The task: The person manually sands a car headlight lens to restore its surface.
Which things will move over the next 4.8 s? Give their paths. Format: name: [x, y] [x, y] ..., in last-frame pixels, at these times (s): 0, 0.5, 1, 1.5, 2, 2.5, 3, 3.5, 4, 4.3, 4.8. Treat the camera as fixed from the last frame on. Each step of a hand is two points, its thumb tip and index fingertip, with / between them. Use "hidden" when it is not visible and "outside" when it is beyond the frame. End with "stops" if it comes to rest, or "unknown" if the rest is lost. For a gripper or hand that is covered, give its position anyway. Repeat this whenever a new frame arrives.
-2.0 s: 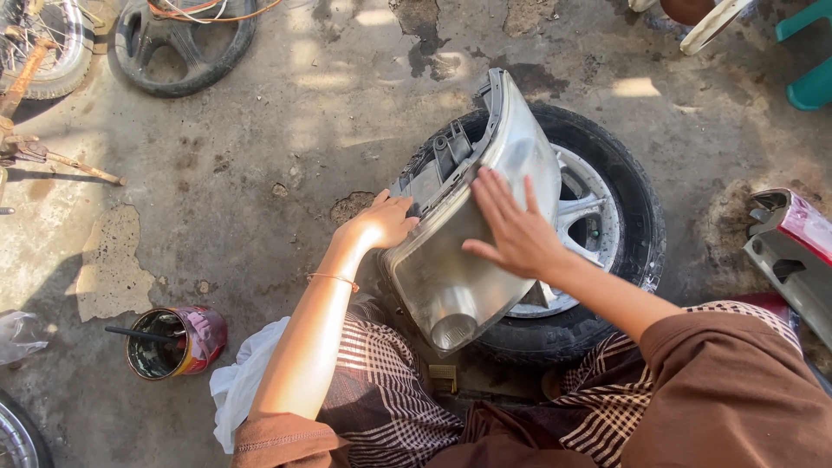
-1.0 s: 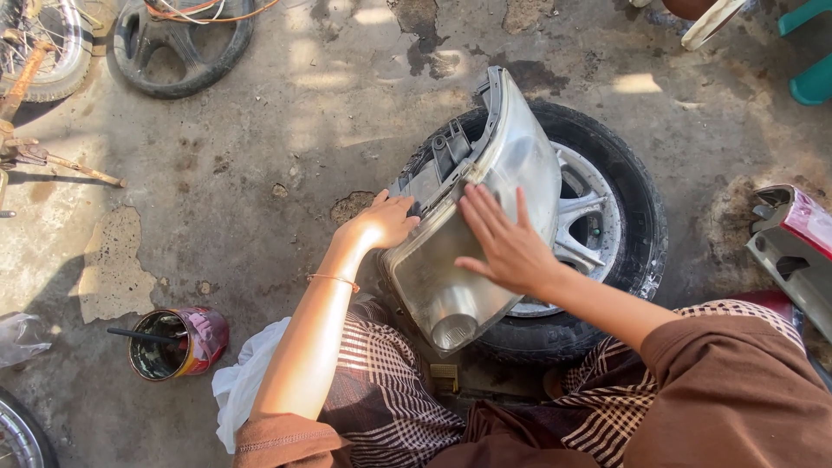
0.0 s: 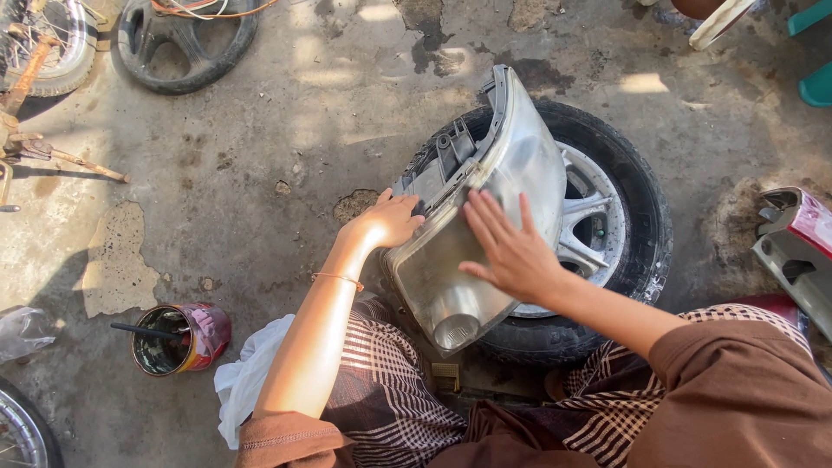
small dark piece of sandpaper: [478, 202] [488, 198] [486, 197] [496, 183] [491, 188] [489, 192] [453, 237] [467, 243] [458, 271] [507, 178] [481, 196]
left hand: [420, 217]/[412, 199] [424, 215]/[416, 194] [435, 211]/[431, 192] [434, 211]/[433, 190] [424, 223]/[422, 196] [412, 218]/[421, 200] [413, 210]/[410, 213] stops
right hand: [458, 266]/[465, 203] [458, 265]/[476, 198] [454, 270]/[479, 201] [462, 250]/[492, 189] [467, 256]/[479, 191] [465, 256]/[476, 194] [455, 299]/[446, 239] [464, 308]/[460, 244] [466, 340]/[451, 276] [480, 243]/[496, 177] [468, 260]/[470, 195]

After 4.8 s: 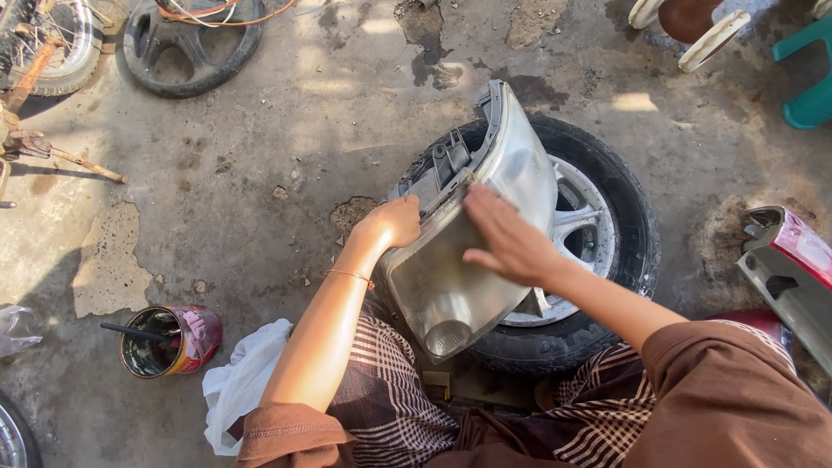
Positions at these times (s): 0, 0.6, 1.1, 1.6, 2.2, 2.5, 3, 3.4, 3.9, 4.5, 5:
small dark piece of sandpaper: [476, 198] [480, 187] [456, 217] [435, 243] [443, 232] [479, 189] [488, 191] [502, 178] [475, 198] [491, 179] [479, 187]
left hand: [413, 215]/[410, 213] [411, 222]/[407, 217] [402, 221]/[408, 215] [399, 220]/[407, 215] [402, 220]/[411, 197] [419, 219]/[419, 197] [422, 224]/[422, 204] stops
right hand: [462, 260]/[466, 197] [458, 247]/[467, 184] [449, 280]/[444, 218] [438, 314]/[425, 246] [436, 296]/[435, 227] [447, 256]/[464, 186] [455, 254]/[475, 189] [471, 234]/[491, 177] [455, 263]/[463, 200] [463, 231]/[479, 174] [457, 243]/[466, 184]

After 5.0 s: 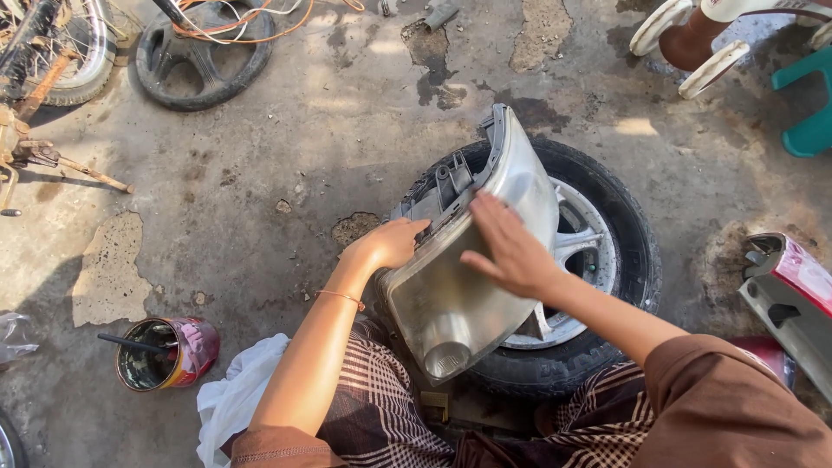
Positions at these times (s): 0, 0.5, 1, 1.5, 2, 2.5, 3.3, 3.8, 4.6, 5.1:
small dark piece of sandpaper: [482, 204] [470, 211] [445, 251] [438, 255] [433, 263] [432, 266] [499, 192] [492, 207] [456, 255] [458, 262]
left hand: [410, 238]/[427, 220] [399, 237]/[410, 216] [391, 239]/[390, 215] [387, 239]/[386, 218] [390, 240]/[389, 221] [390, 241]/[389, 221] [390, 245]/[389, 222] [390, 246]/[390, 223] [390, 245]/[390, 222] [389, 242]/[398, 222]
right hand: [459, 259]/[469, 201] [451, 273]/[457, 213] [439, 310]/[434, 253] [432, 318]/[427, 256] [423, 326]/[420, 265] [426, 331]/[422, 269] [470, 238]/[488, 186] [464, 257]/[481, 199] [450, 320]/[446, 258] [450, 324]/[448, 262]

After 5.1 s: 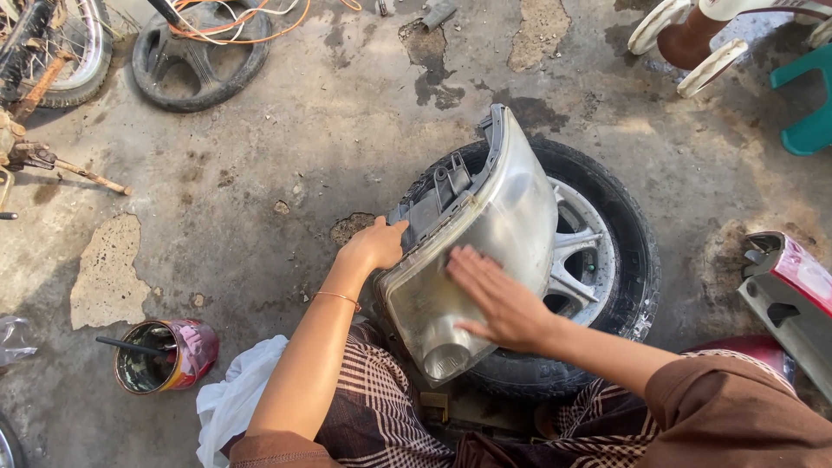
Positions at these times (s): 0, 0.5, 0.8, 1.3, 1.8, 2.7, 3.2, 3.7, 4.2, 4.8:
small dark piece of sandpaper: [459, 261] [485, 225] [484, 216] [455, 234] [447, 245] [445, 243] [463, 219] [484, 203] [485, 197] [469, 215]
right hand: [452, 323]/[449, 262] [463, 289]/[471, 225] [466, 273]/[472, 214] [448, 295]/[444, 237] [442, 305]/[435, 245] [438, 309]/[433, 245] [446, 284]/[453, 222] [458, 255]/[472, 199] [460, 251]/[474, 194] [449, 278]/[456, 216]

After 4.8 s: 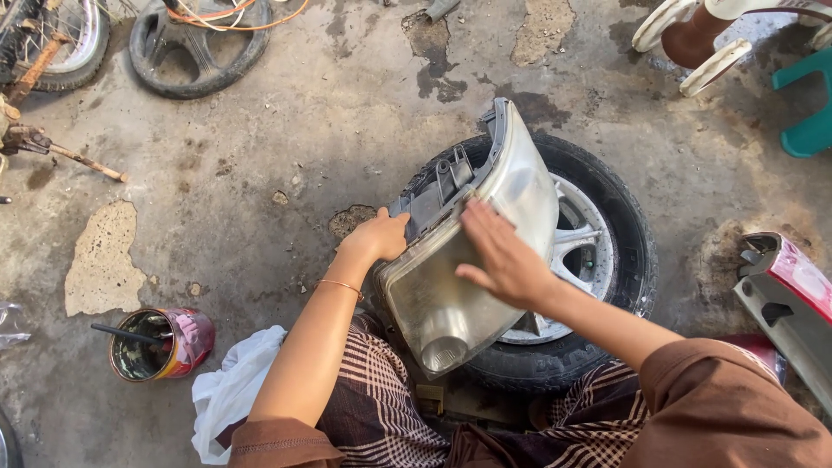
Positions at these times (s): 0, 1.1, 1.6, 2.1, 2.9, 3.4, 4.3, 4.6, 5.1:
small dark piece of sandpaper: [476, 211] [462, 248] [464, 245] [475, 230] [467, 236] [446, 264] [508, 194] [446, 253] [456, 234]
right hand: [453, 273]/[462, 212] [450, 309]/[450, 251] [449, 303]/[452, 245] [454, 289]/[461, 229] [455, 296]/[454, 237] [446, 320]/[436, 266] [473, 242]/[495, 189] [446, 310]/[438, 253] [449, 295]/[446, 236]

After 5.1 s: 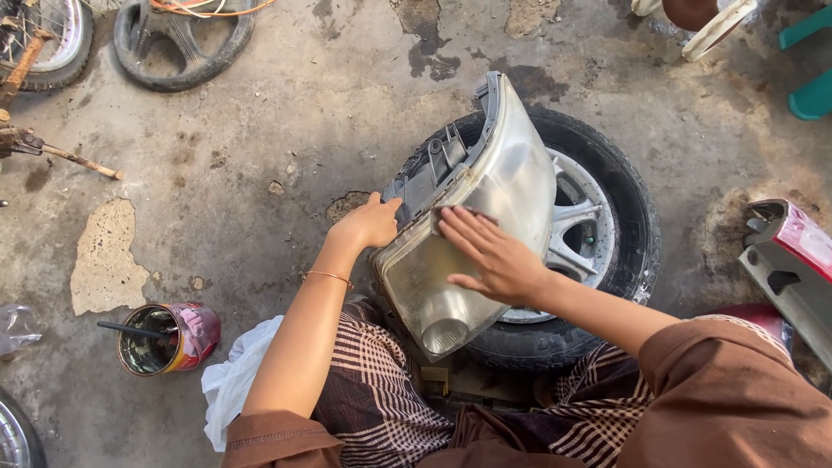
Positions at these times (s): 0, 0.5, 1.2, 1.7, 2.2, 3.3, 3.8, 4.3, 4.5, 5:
small dark piece of sandpaper: [450, 220] [449, 217] [496, 169] [499, 166] [486, 176] [501, 163] [484, 170] [469, 189] [497, 168] [506, 165]
right hand: [445, 282]/[440, 222] [448, 281]/[439, 218] [470, 220]/[484, 164] [474, 214]/[488, 159] [463, 225]/[472, 169] [472, 207]/[487, 157] [463, 220]/[472, 165] [455, 242]/[458, 184] [466, 215]/[484, 161] [475, 212]/[495, 162]

